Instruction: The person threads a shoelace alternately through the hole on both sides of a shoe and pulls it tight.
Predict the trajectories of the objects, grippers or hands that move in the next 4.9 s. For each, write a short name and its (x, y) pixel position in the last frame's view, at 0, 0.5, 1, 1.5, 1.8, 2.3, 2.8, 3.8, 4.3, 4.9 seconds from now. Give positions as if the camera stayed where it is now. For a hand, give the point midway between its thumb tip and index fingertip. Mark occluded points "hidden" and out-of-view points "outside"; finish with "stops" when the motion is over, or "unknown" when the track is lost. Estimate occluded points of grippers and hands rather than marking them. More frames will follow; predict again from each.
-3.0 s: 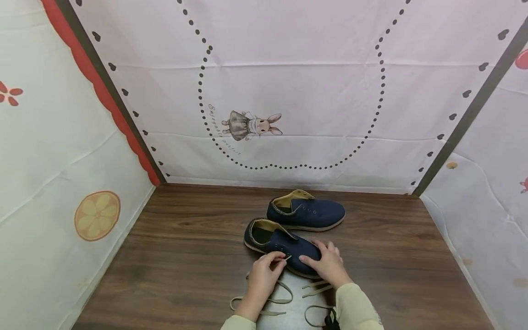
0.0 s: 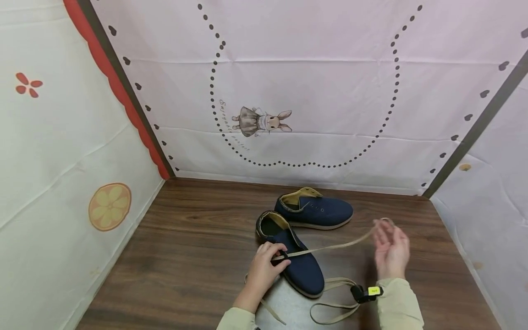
beige shoelace: (304, 252) (284, 258) (295, 252) (304, 253) (297, 254) (298, 254) (300, 253) (303, 243) (302, 242) (287, 260)
left hand: (278, 254) (277, 254) (283, 247) (287, 242) (282, 244) (284, 245) (286, 244) (278, 250) (277, 250) (262, 243)
right hand: (380, 225) (282, 251) (292, 244) (294, 242) (291, 240) (293, 240) (292, 240) (370, 221) (389, 223) (281, 240)

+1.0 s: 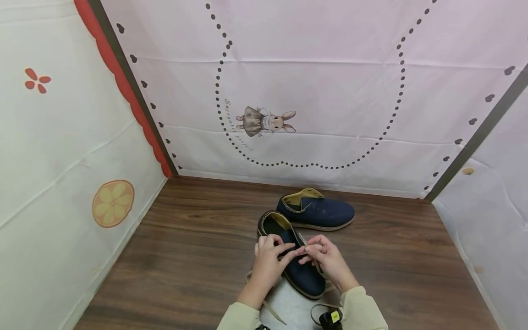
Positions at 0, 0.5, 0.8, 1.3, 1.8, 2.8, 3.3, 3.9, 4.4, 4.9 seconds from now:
beige shoelace: (297, 252) (306, 253) (299, 255) (299, 254) (302, 253) (305, 243) (304, 242) (289, 260) (282, 257) (277, 253)
left hand: (285, 247) (290, 242) (284, 244) (286, 245) (288, 244) (280, 250) (279, 249) (265, 243) (269, 249) (266, 247)
right hand: (295, 244) (296, 242) (293, 240) (295, 240) (294, 241) (373, 223) (392, 225) (283, 239) (275, 247) (269, 248)

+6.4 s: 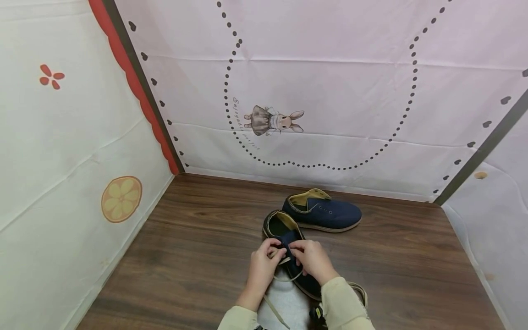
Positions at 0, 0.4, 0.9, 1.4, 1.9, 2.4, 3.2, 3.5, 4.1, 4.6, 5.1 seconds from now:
beige shoelace: (284, 261) (284, 257) (288, 249) (288, 245) (288, 248) (286, 258) (285, 254) (286, 255) (294, 248) (301, 250) (303, 250)
left hand: (273, 244) (269, 238) (273, 237) (274, 239) (273, 239) (264, 265) (222, 239) (207, 232) (280, 232) (284, 229) (291, 238)
right hand: (278, 248) (280, 239) (282, 203) (287, 181) (276, 190) (267, 205) (299, 219) (300, 220) (288, 226) (301, 219) (298, 234)

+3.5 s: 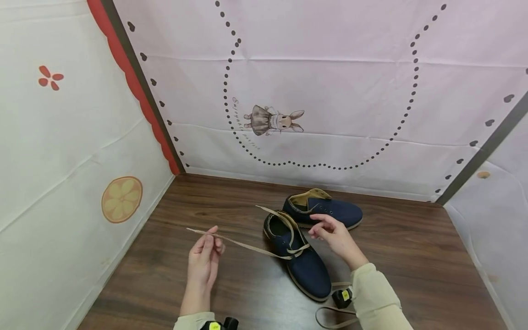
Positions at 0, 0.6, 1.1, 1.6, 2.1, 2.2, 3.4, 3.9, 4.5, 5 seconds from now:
beige shoelace: (285, 256) (294, 249) (301, 251) (303, 250) (303, 251) (303, 250) (297, 250) (294, 236) (293, 248) (295, 244)
left hand: (206, 233) (280, 232) (284, 229) (291, 239) (291, 239) (291, 239) (277, 215) (249, 183) (267, 213) (273, 236)
right hand: (301, 220) (288, 226) (301, 220) (298, 234) (296, 235) (295, 234) (293, 263) (294, 265) (283, 227) (280, 226)

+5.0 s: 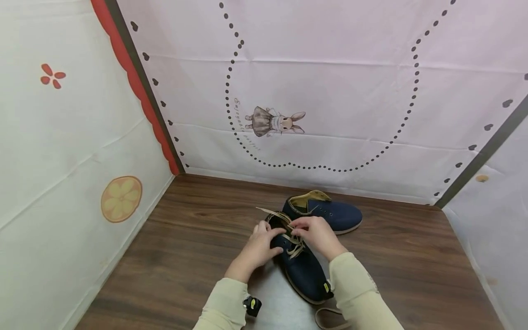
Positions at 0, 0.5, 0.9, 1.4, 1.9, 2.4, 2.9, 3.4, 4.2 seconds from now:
left hand: (273, 237) (272, 242) (270, 243) (268, 242) (269, 242) (252, 231) (225, 219) (248, 211) (274, 208)
right hand: (280, 227) (293, 207) (276, 239) (274, 240) (284, 231) (286, 256) (286, 256) (285, 256) (286, 235)

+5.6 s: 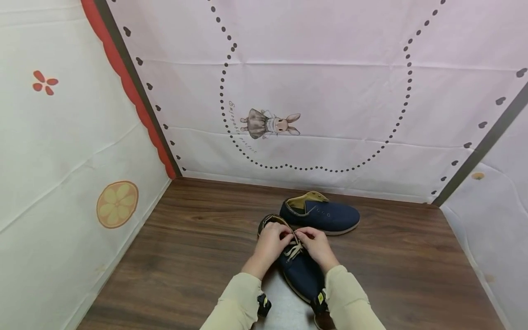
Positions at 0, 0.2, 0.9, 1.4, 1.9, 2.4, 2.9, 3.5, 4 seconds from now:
navy blue shoe: (295, 260) (295, 260) (294, 261) (292, 262) (289, 256) (296, 215) (296, 208) (298, 211) (305, 211)
navy blue shoe: (320, 214) (320, 214) (320, 214) (316, 214) (324, 218) (364, 229) (347, 241) (290, 255) (296, 258)
beige shoelace: (292, 247) (294, 246) (294, 242) (289, 250) (286, 246) (292, 206) (293, 200) (295, 201) (305, 200)
left hand: (281, 232) (271, 228) (267, 231) (261, 254) (254, 248) (265, 215) (268, 213) (264, 213) (277, 236)
right hand: (286, 230) (291, 219) (294, 183) (318, 210) (325, 222) (362, 231) (352, 242) (290, 250) (322, 275)

